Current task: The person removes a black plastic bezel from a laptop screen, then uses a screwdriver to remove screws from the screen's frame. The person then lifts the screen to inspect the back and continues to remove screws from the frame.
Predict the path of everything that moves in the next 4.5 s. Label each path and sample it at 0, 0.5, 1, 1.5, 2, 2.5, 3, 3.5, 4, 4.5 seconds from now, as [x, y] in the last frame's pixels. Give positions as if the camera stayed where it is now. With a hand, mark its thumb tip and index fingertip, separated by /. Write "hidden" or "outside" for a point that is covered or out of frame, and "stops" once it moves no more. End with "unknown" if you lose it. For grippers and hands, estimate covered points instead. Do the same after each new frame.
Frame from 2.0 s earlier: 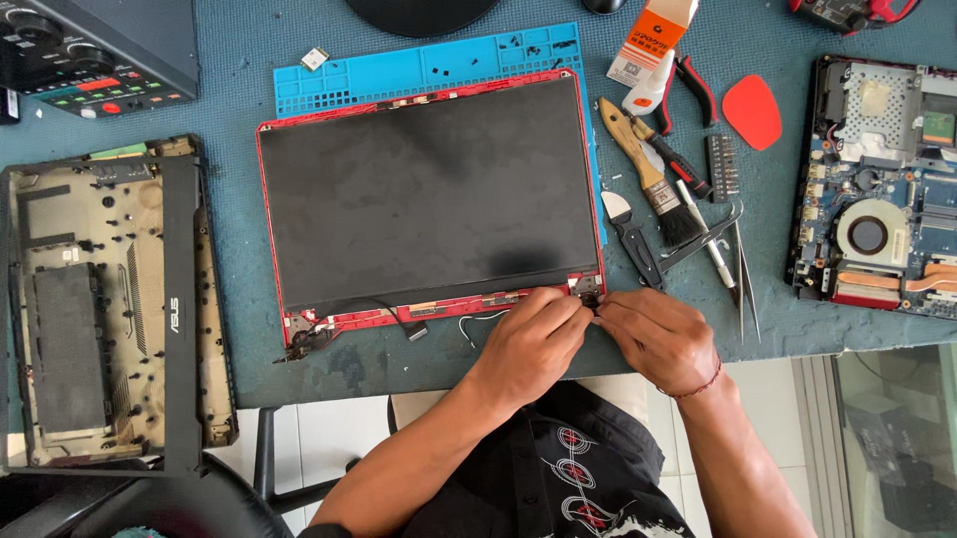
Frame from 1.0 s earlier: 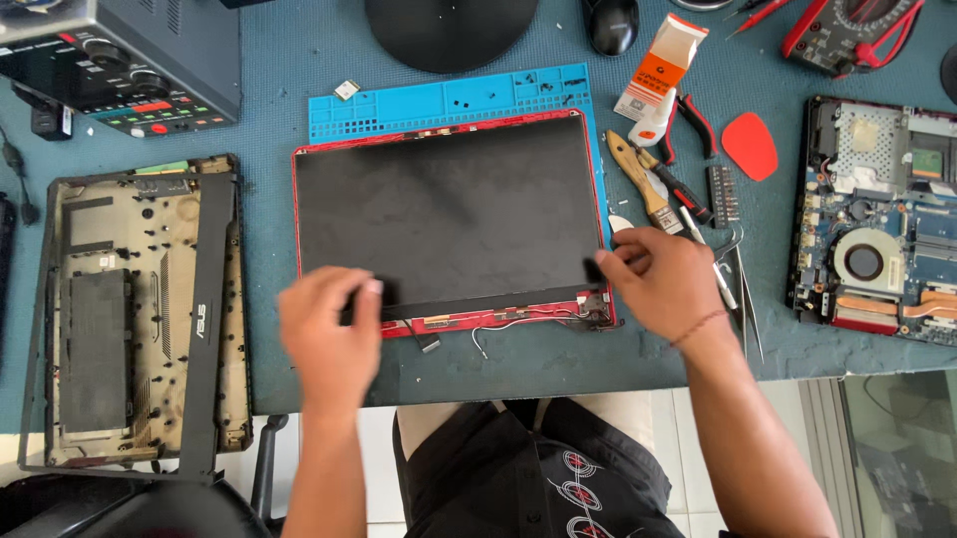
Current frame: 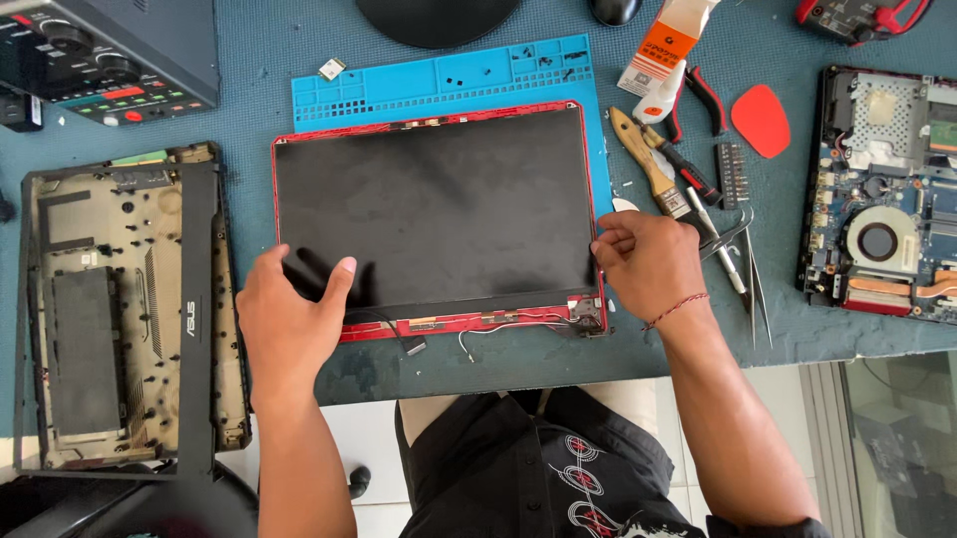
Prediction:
black and red screwdriver: [677, 161] [677, 161] [677, 161] [677, 161] [677, 161] [677, 161] [676, 155] [621, 269] [602, 311] [602, 317]
left hand: [347, 264]/[280, 245] [478, 300]/[464, 277] [586, 340]/[574, 317] [586, 337]/[571, 323] [584, 335]/[572, 324] [590, 343]/[578, 322] [584, 351]/[573, 326] [565, 312]/[562, 285] [583, 301]/[582, 280] [557, 307]/[555, 296]
right hand: [601, 252]/[601, 229] [602, 257]/[599, 235] [617, 314]/[610, 298] [618, 320]/[592, 319] [617, 316]/[598, 313] [610, 295]/[604, 287] [679, 166]/[682, 146] [634, 271]/[612, 259] [632, 309]/[606, 304] [589, 322]/[582, 307]

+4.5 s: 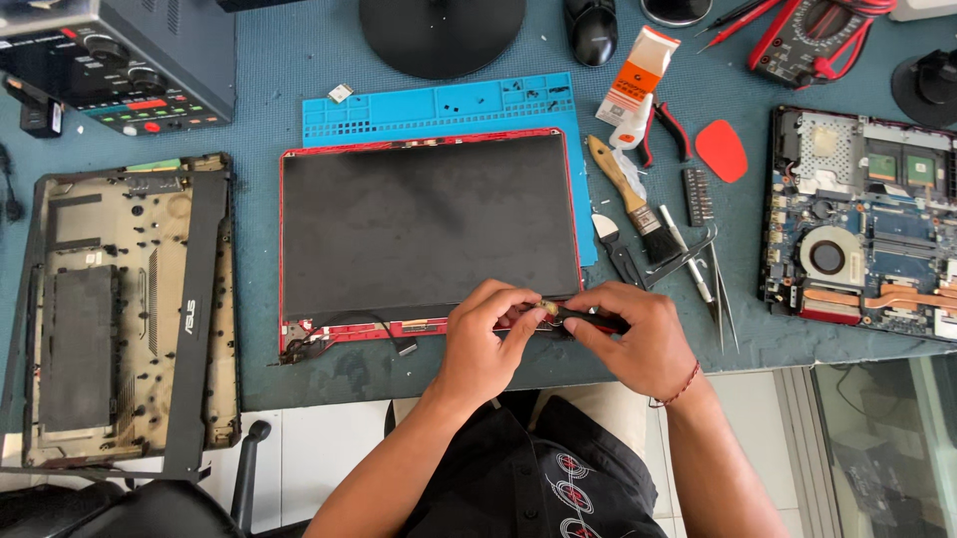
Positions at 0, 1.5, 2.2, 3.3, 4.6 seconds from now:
black and red screwdriver: [583, 317] [527, 323] [454, 313] [456, 129] [451, 127]
left hand: [542, 308]/[540, 297] [489, 319]/[492, 319] [419, 307]/[420, 307] [400, 124]/[404, 116] [413, 121]/[410, 130]
right hand: [572, 323]/[565, 309] [525, 326]/[518, 318] [455, 312]/[451, 306] [455, 136]/[454, 126] [450, 131]/[450, 128]

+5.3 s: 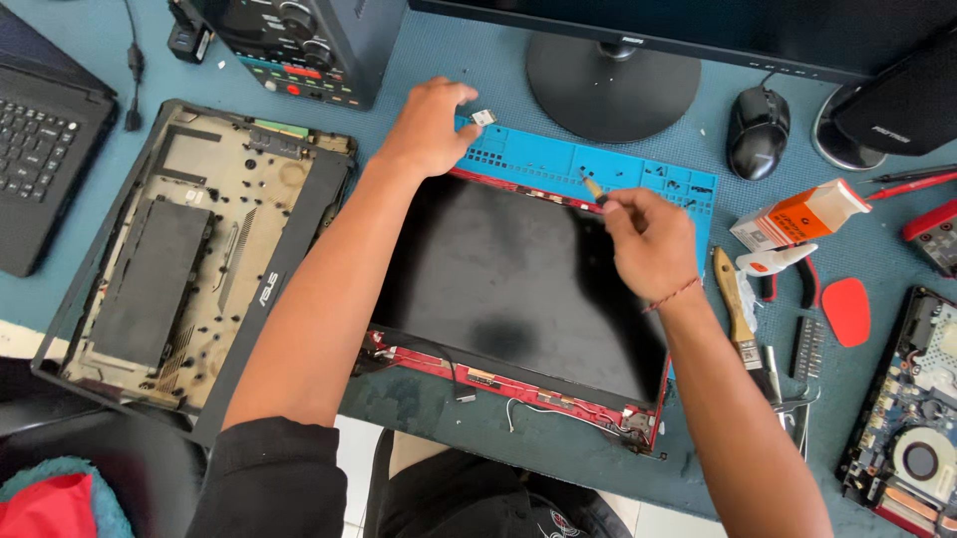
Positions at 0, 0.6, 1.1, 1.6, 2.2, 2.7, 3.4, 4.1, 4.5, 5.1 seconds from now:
black and red screwdriver: [615, 208] [597, 273] [632, 324] [684, 402] [674, 403] [667, 405] [676, 400] [696, 402] [732, 283] [738, 214]
small silver square magnet: [483, 118] [479, 136] stops
left hand: [476, 126]/[474, 95] [483, 149]/[481, 127] [491, 248]/[493, 236] [562, 396]/[545, 388] [635, 460]/[630, 421] [628, 449]/[628, 431] [615, 390]/[605, 343] [611, 397]/[600, 356] [676, 305]/[650, 313] [694, 238]/[705, 228]
right hand: [611, 205]/[604, 206] [585, 272]/[585, 260] [639, 346]/[636, 317] [707, 419]/[691, 400] [679, 415]/[688, 407] [673, 417]/[681, 406] [686, 417]/[693, 410] [695, 408]/[716, 404] [724, 284]/[790, 256] [735, 218]/[771, 178]

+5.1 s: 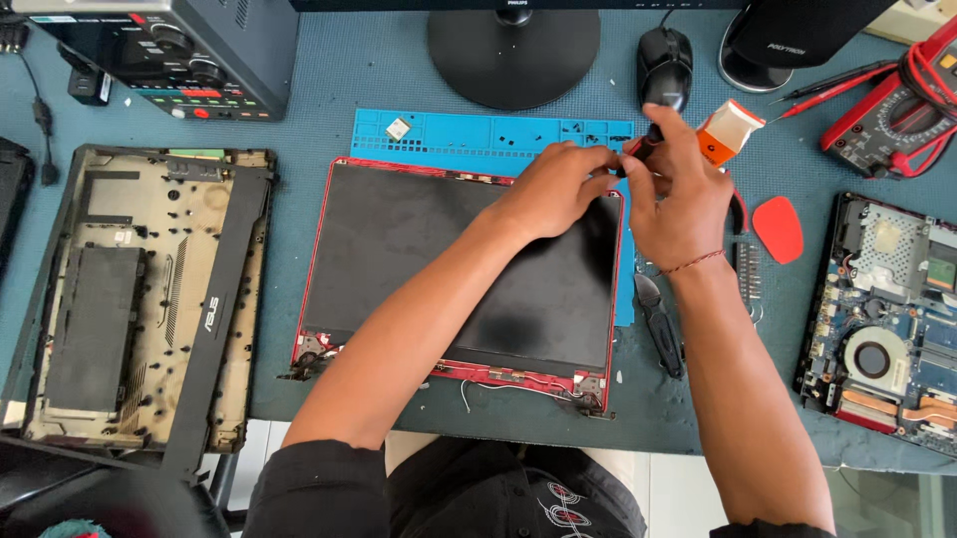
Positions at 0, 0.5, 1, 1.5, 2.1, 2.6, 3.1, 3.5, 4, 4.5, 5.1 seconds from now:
black and red screwdriver: [634, 149] [643, 151] [634, 167] [635, 170] [631, 170] [630, 168] [629, 171] [629, 171] [630, 168] [637, 166] [643, 161]
left hand: [608, 183]/[617, 172] [613, 185]/[618, 176] [602, 208]/[599, 197] [602, 216]/[604, 203] stops
right hand: [635, 155]/[653, 108] [640, 161]/[655, 112] [636, 170]/[640, 130] [632, 180]/[643, 163] [627, 176]/[638, 168] [622, 175]/[620, 155] [621, 177]/[613, 159] [621, 177]/[620, 157] [632, 162]/[641, 146] [633, 175]/[635, 146] [636, 172]/[641, 143]

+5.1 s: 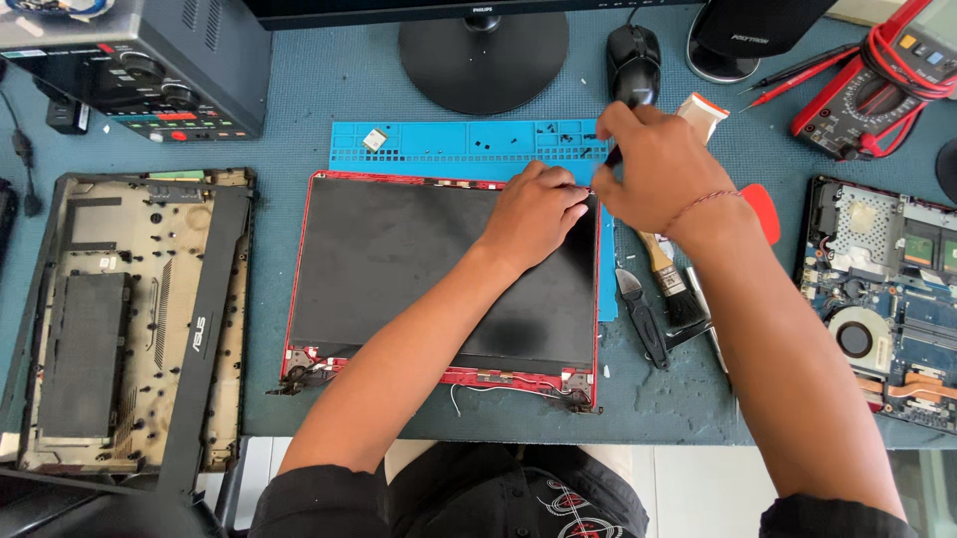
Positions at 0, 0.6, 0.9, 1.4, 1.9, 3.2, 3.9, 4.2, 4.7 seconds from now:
black and red screwdriver: [615, 157] [628, 154] [640, 148] [616, 152] [574, 182] [543, 193] [346, 167] [320, 163] [306, 159]
left hand: [583, 207]/[586, 199] [583, 206]/[586, 190] [582, 207]/[582, 188] [555, 196]/[556, 187] [528, 222]/[531, 212] [410, 185]/[419, 170] [328, 256]/[296, 220] [321, 239]/[296, 210] [323, 207]/[316, 185]
right hand: [609, 168]/[611, 139] [622, 147]/[628, 123] [640, 136]/[649, 116] [623, 121]/[639, 121] [578, 155]/[592, 154] [550, 178]/[566, 171] [350, 157]/[353, 149] [322, 157]/[325, 146] [302, 156]/[299, 146]

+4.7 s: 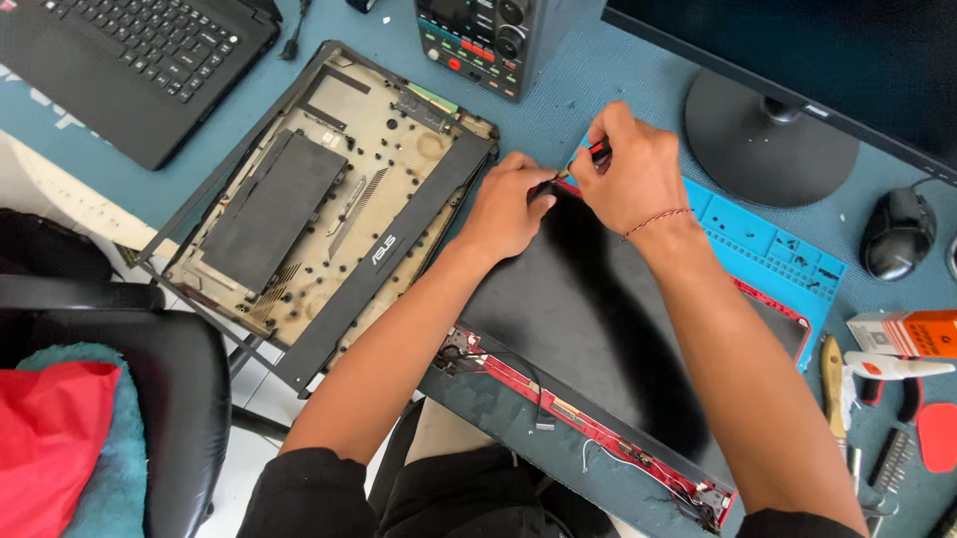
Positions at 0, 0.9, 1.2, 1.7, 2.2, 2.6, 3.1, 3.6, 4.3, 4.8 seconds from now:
black and red screwdriver: [589, 157] [570, 156] [569, 156] [572, 158] [563, 153] [560, 149] [566, 155] [576, 142] [578, 150] [585, 147]
right hand: [584, 152]/[596, 144] [587, 152]/[572, 153] [570, 138]/[579, 136] [572, 150]/[569, 143] [568, 157]/[555, 136] [563, 156]/[554, 132] [567, 145]/[574, 137] [571, 155]/[573, 126] [575, 160]/[573, 133] [586, 132]/[600, 120]

